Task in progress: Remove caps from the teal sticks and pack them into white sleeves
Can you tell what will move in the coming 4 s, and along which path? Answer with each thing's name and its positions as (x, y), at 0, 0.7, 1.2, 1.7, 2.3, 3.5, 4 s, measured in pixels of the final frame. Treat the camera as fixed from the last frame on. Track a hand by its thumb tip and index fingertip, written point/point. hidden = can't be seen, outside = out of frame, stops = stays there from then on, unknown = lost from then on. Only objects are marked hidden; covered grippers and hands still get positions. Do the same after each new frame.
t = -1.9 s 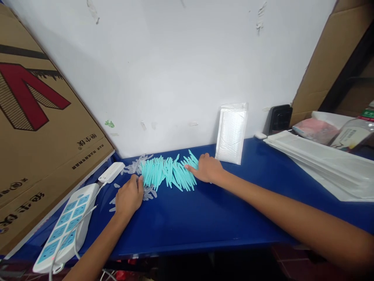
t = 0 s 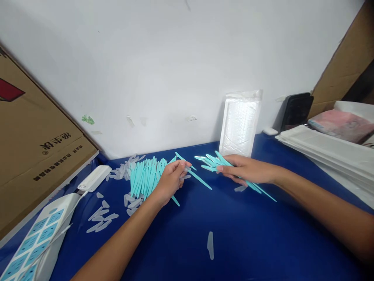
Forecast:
bunch of teal sticks: (228, 169) (224, 166) (223, 170) (222, 172) (222, 174) (228, 160) (226, 159)
teal stick: hidden hidden (205, 167) (204, 169) (206, 175) (204, 165) (205, 171)
left hand: (188, 160)/(191, 167) (188, 162)/(195, 165) (185, 160)/(192, 163) (190, 165)/(194, 175) (195, 172)/(195, 183) (183, 160)/(186, 167) (188, 164)/(192, 161)
right hand: (217, 172)/(226, 175) (218, 171)/(225, 177) (219, 178)/(230, 181) (219, 181)/(229, 183) (221, 185)/(228, 185) (223, 167)/(235, 172) (219, 167)/(232, 172)

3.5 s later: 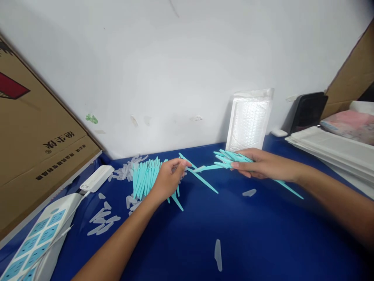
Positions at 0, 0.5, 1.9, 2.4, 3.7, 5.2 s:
handful of translucent caps: (181, 173) (185, 183) (191, 185) (189, 187) hidden (187, 185)
teal stick: (210, 167) (212, 174) (209, 178) (209, 177) (209, 180) (203, 190)
left hand: (188, 161)/(191, 168) (194, 165)/(198, 163) (199, 167)/(204, 180) (199, 167)/(203, 179) (203, 172)/(209, 185) (197, 166)/(204, 170)
right hand: (232, 169)/(244, 175) (228, 170)/(241, 175) (225, 172)/(234, 179) (226, 177)/(229, 174) (227, 177)/(232, 175) (223, 174)/(229, 174)

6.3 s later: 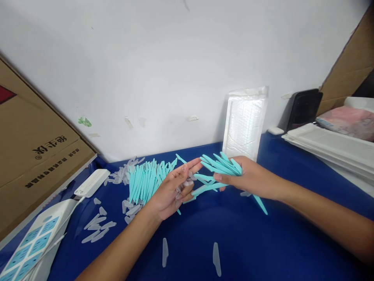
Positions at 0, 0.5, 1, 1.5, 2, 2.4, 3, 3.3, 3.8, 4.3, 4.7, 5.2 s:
bunch of teal sticks: (227, 167) (225, 170) (227, 166) (226, 169) (229, 158) (226, 165) (224, 165) (225, 165) (225, 165) (227, 168) (230, 170) (225, 178)
handful of translucent caps: (182, 190) (188, 191) (187, 189) (178, 184) (170, 180) hidden hidden hidden hidden (179, 198) (179, 203) (181, 206)
translucent cap: hidden hidden hidden hidden (186, 190) (186, 190) (188, 192) (187, 190) (190, 171) (194, 175) (195, 181) hidden
teal stick: (208, 187) (209, 192) (219, 196) (218, 198) (218, 185) (215, 189) (215, 190) (215, 190) (216, 193) (216, 198) stops
left hand: (190, 168)/(200, 160) (198, 170)/(208, 174) (198, 170)/(200, 177) (205, 178)/(206, 194) (177, 155)/(180, 167) (186, 180)/(184, 189) (188, 188)/(187, 191) (187, 190)/(184, 191) (188, 174)/(182, 187) (193, 172)/(183, 189) (194, 176)/(182, 190) (201, 183)/(190, 196)
right hand: (215, 181)/(218, 181) (214, 183)/(212, 182) (216, 177)/(222, 181) (213, 183)/(220, 186) (220, 164)/(226, 176) (216, 171)/(223, 179) (216, 173)/(215, 169) (216, 173)/(217, 170) (216, 176)/(220, 174) (217, 183)/(221, 178) (219, 186)/(224, 180) (214, 191)/(221, 190)

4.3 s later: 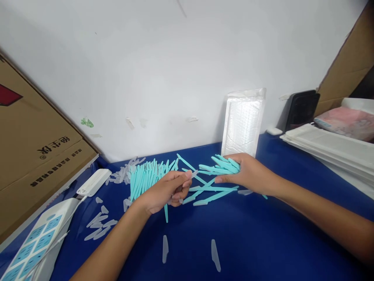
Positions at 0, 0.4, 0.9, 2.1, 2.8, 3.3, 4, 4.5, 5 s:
bunch of teal sticks: (226, 167) (229, 169) (223, 177) (223, 167) (224, 167) (224, 166) (227, 164) (230, 160) (227, 166)
handful of translucent caps: (179, 196) (179, 201) (181, 205) (181, 192) (180, 185) (181, 190) hidden hidden hidden
left hand: (192, 171)/(183, 188) (193, 176)/(182, 189) (200, 182)/(190, 195) (193, 172)/(196, 175) (189, 173)/(193, 172) (191, 167)/(189, 184) (195, 174)/(192, 189) (194, 176)/(184, 190) (200, 181)/(190, 195)
right hand: (216, 182)/(220, 177) (218, 184)/(223, 179) (213, 189)/(220, 188) (216, 169)/(225, 178) (215, 171)/(225, 179) (215, 170)/(223, 176) (218, 173)/(224, 174) (220, 173)/(227, 171) (218, 181)/(225, 179)

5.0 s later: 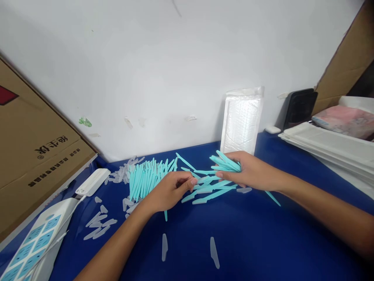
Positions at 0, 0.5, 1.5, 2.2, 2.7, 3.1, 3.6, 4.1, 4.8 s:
handful of translucent caps: hidden (181, 185) (176, 184) (178, 186) (181, 182) (180, 184) hidden hidden (176, 176)
left hand: (199, 180)/(190, 194) (190, 166)/(188, 181) (185, 169)/(187, 175) (191, 173)/(190, 169) (184, 160)/(191, 176) (186, 162)/(189, 173) (187, 163)/(186, 172) (190, 164)/(186, 175) (194, 166)/(193, 177)
right hand: (217, 179)/(224, 177) (215, 174)/(222, 172) (216, 173)/(225, 173) (216, 172)/(224, 173) (216, 174)/(223, 173) (216, 173)/(223, 173) (216, 174)/(224, 174) (215, 179)/(221, 178) (211, 179)/(216, 178)

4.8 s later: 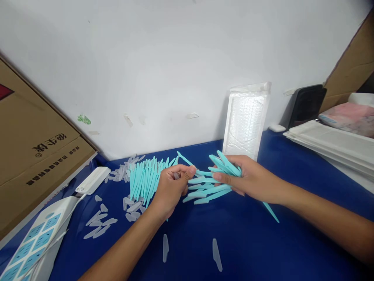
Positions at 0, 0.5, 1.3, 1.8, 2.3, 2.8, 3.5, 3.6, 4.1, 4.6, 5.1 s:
bunch of teal sticks: (226, 167) (228, 163) (226, 165) (227, 161) (233, 152) (229, 160) (226, 163) (226, 166) (229, 173) stops
handful of translucent caps: (177, 176) (178, 178) (180, 180) (180, 187) hidden hidden (190, 184) (191, 184) (191, 187) (195, 190) (194, 191)
left hand: (196, 166)/(194, 176) (184, 160)/(188, 159) (190, 165)/(189, 162) (195, 168)/(197, 164) (194, 167)/(196, 163) (187, 162)/(193, 167) (206, 183)/(207, 172) (206, 182)/(207, 170) (207, 185)/(209, 171) (211, 190)/(216, 169) (210, 191)/(217, 171)
right hand: (213, 180)/(218, 178) (217, 169)/(225, 173) (216, 170)/(218, 176) (220, 163)/(216, 169) (224, 155)/(223, 166) (219, 164)/(226, 173) (217, 167)/(226, 177) (217, 171)/(226, 180) (216, 183)/(222, 186) (219, 182)/(220, 189) (220, 185)/(226, 192)

